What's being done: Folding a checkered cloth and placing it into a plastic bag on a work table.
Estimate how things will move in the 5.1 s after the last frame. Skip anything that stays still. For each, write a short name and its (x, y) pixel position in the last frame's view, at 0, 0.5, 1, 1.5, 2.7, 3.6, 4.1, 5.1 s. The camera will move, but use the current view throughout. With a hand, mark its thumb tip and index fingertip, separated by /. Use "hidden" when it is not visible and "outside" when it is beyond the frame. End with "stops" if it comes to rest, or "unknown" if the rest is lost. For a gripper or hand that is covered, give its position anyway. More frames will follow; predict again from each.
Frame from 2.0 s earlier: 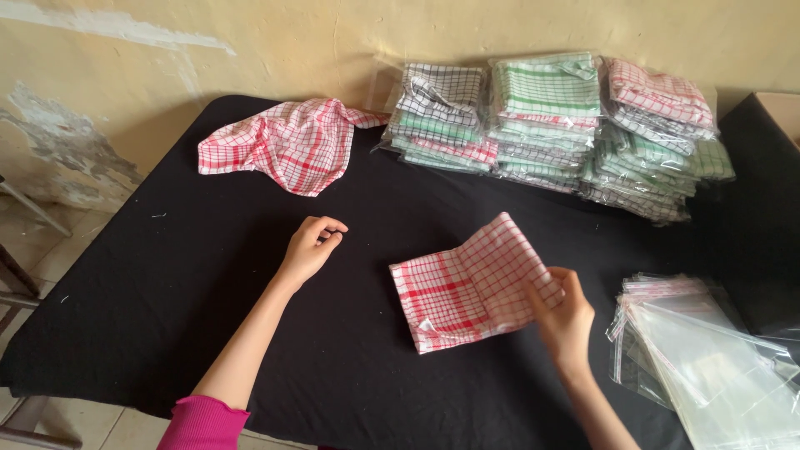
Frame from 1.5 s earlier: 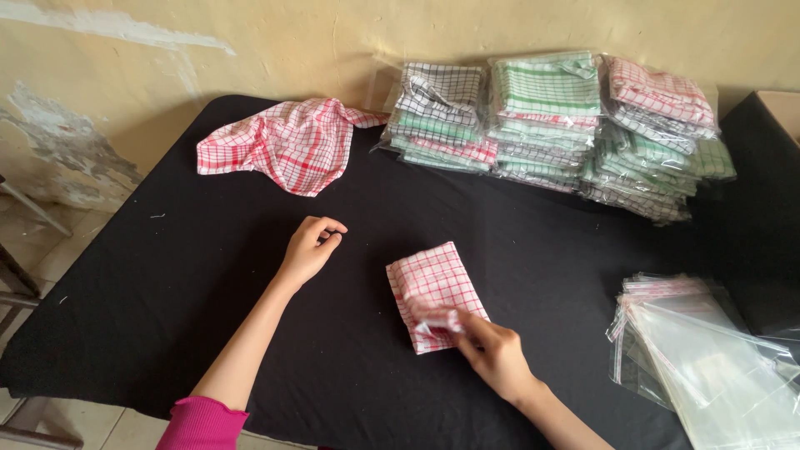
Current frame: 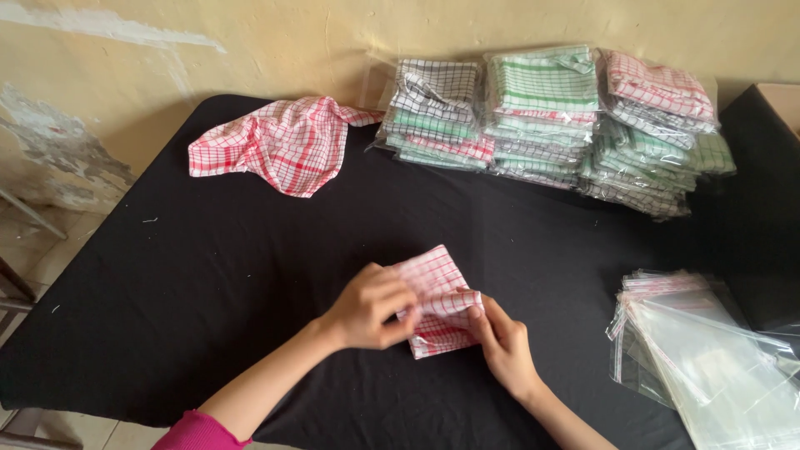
folded red and white checkered cloth: (435, 302) (466, 294) (470, 285) (476, 285) (466, 277) (435, 282) stops
left hand: (417, 308)/(412, 310) (432, 345)/(420, 325) (398, 269)/(394, 263) (424, 335)/(415, 309) (442, 275)/(451, 265) (406, 257)/(405, 227) (401, 232)/(414, 222) (395, 233)/(405, 220)
right hand: (475, 310)/(460, 306) (538, 289)/(525, 295) (541, 290)/(540, 278) (543, 314)/(555, 293) (498, 309)/(537, 267) (432, 333)/(414, 305) (472, 238)/(464, 231) (470, 235)/(468, 218)

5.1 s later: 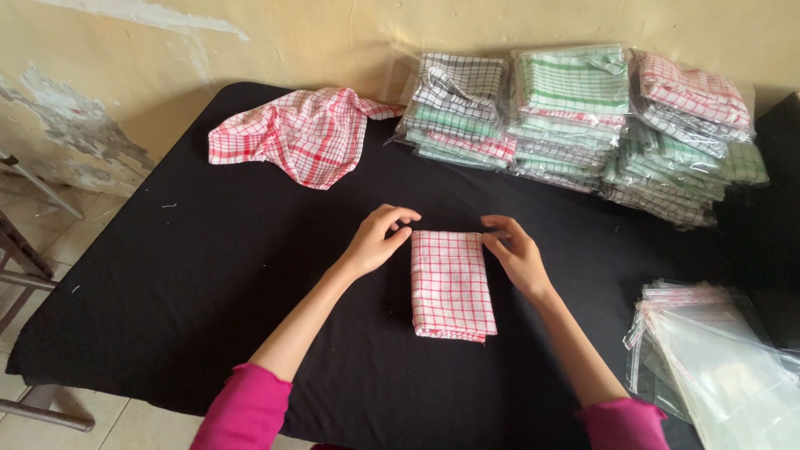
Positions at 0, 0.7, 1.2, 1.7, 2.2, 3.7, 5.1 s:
clear plastic bag: (735, 378) (735, 378) (735, 378) (735, 378) (735, 378) (628, 294) (442, 269)
left hand: (408, 231)/(419, 218) (424, 331)/(427, 324) (409, 325)/(416, 342) (419, 315)/(410, 320) (377, 246)/(375, 227) (405, 249)/(413, 243) (438, 275)/(432, 230)
right hand: (484, 236)/(484, 219) (478, 343)/(478, 325) (491, 333)/(486, 331) (519, 316)/(512, 309) (669, 320)/(712, 309) (613, 283)/(616, 283) (497, 276)/(493, 275)

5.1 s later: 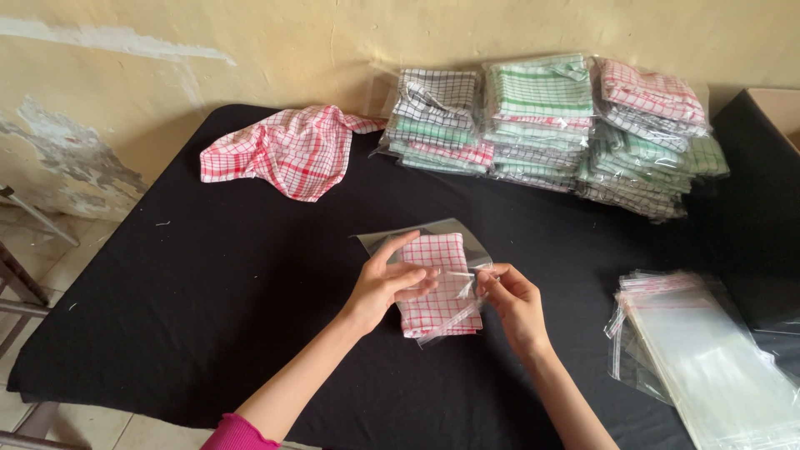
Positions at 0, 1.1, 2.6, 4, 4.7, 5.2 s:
folded red and white checkered cloth: (438, 285) (433, 283) (512, 249) (454, 279) (448, 280) (452, 268)
clear plastic bag: (428, 269) (411, 253) (408, 249) (405, 250) (415, 245) (414, 247)
left hand: (424, 275)/(418, 233) (403, 243)/(397, 223) (398, 239)/(392, 220) (410, 246)/(401, 219) (421, 260)/(408, 216) (443, 293)/(419, 224)
right hand: (482, 275)/(478, 274) (453, 298)/(468, 279) (523, 278)/(521, 248) (470, 298)/(452, 275) (469, 301)/(449, 280) (463, 299)/(456, 265)

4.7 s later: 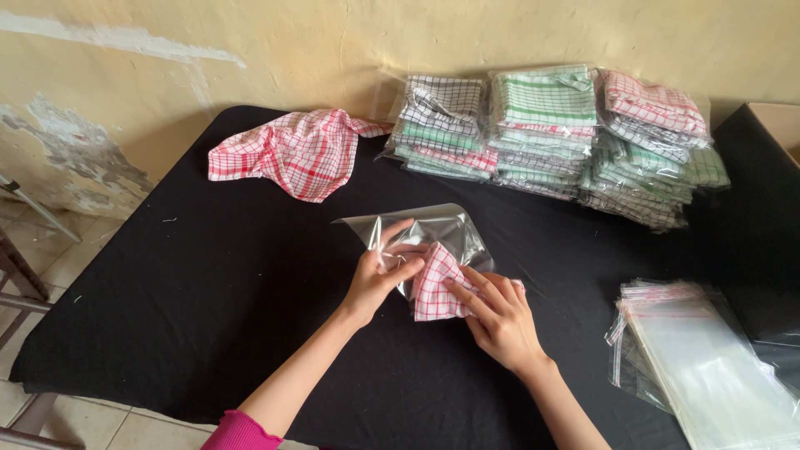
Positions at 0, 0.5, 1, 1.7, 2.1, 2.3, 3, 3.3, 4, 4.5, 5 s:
folded red and white checkered cloth: (450, 284) (454, 272) (444, 280) (435, 258) (431, 256) (432, 255) (420, 252) (428, 248) (429, 250) (412, 238) (406, 239)
clear plastic bag: (419, 247) (417, 249) (408, 250) (385, 235) (409, 244) (416, 248) (411, 247) (430, 260) (429, 264) (417, 251) (413, 253)
left hand: (423, 263)/(411, 220) (445, 295)/(422, 227) (433, 280)/(416, 234) (421, 272)/(399, 214) (447, 302)/(450, 269) (440, 292)/(451, 271) (419, 267)/(416, 231) (436, 281)/(442, 251) (438, 289)/(441, 253) (407, 257)/(359, 211) (429, 300)/(429, 247)
right hand: (470, 305)/(450, 284) (464, 303)/(458, 269) (467, 301)/(457, 272) (465, 294)/(459, 276) (462, 296)/(457, 276) (462, 292)/(458, 274) (456, 299)/(448, 299) (457, 296)/(447, 285) (458, 296)/(446, 292) (465, 294)/(462, 270) (463, 303)/(445, 282)

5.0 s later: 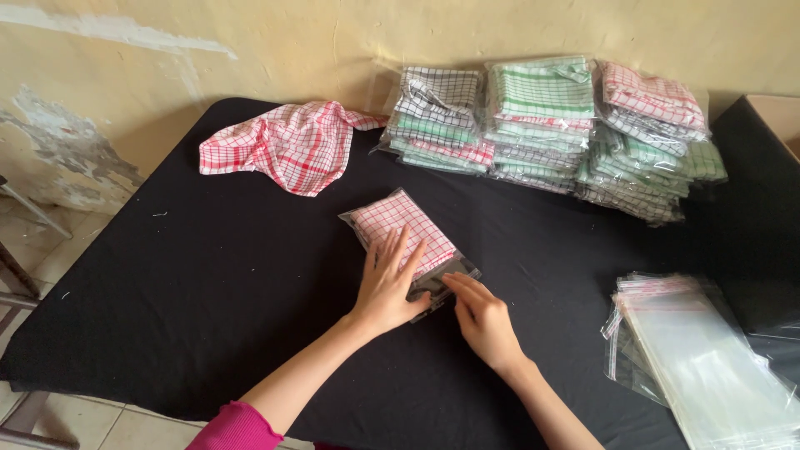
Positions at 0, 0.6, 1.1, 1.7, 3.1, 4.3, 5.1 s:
folded red and white checkered cloth: (402, 235) (435, 238) (437, 240) (435, 235) (441, 240) stops
clear plastic bag: (410, 249) (434, 247) (436, 251) (433, 247) (439, 251) stops
left hand: (426, 297)/(426, 243) (411, 279)/(438, 262) (407, 289)/(431, 250) (413, 271)/(430, 257) (416, 287)/(424, 268) (390, 290)/(396, 285) (401, 290)/(399, 288)
right hand: (460, 300)/(442, 278) (452, 305)/(456, 273) (447, 302)/(454, 274) (456, 288)/(449, 264) (468, 290)/(459, 262) (465, 312)/(470, 290) (494, 306)/(474, 285)

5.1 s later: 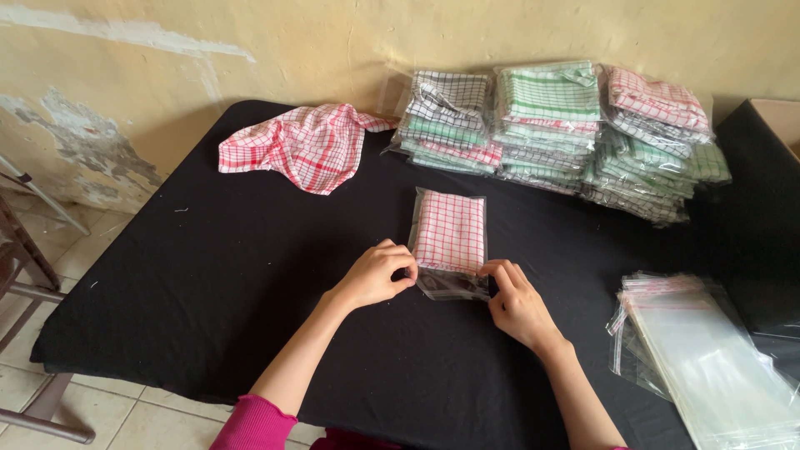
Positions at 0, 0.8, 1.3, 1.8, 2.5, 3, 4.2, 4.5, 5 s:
folded red and white checkered cloth: (450, 231) (449, 232) (450, 232) (447, 238) (455, 243) (453, 247) (453, 238) (447, 241) (456, 263)
clear plastic bag: (450, 243) (449, 237) (450, 234) (447, 240) (455, 243) (453, 247) (453, 238) (447, 241) (456, 263)
left hand: (410, 283)/(409, 281) (410, 270)/(410, 268) (411, 261)/(410, 257) (409, 257)/(409, 254) (422, 260)/(416, 260) (417, 262)/(411, 262) (431, 289)/(434, 259) (432, 273)/(430, 265) (446, 269)/(445, 254)
right hand: (500, 299)/(481, 279) (468, 302)/(477, 283) (482, 281)/(482, 282) (480, 279)/(479, 279) (493, 269)/(490, 273) (487, 271)/(488, 276) (447, 299)/(453, 275) (463, 290)/(463, 267) (484, 282)/(491, 267)

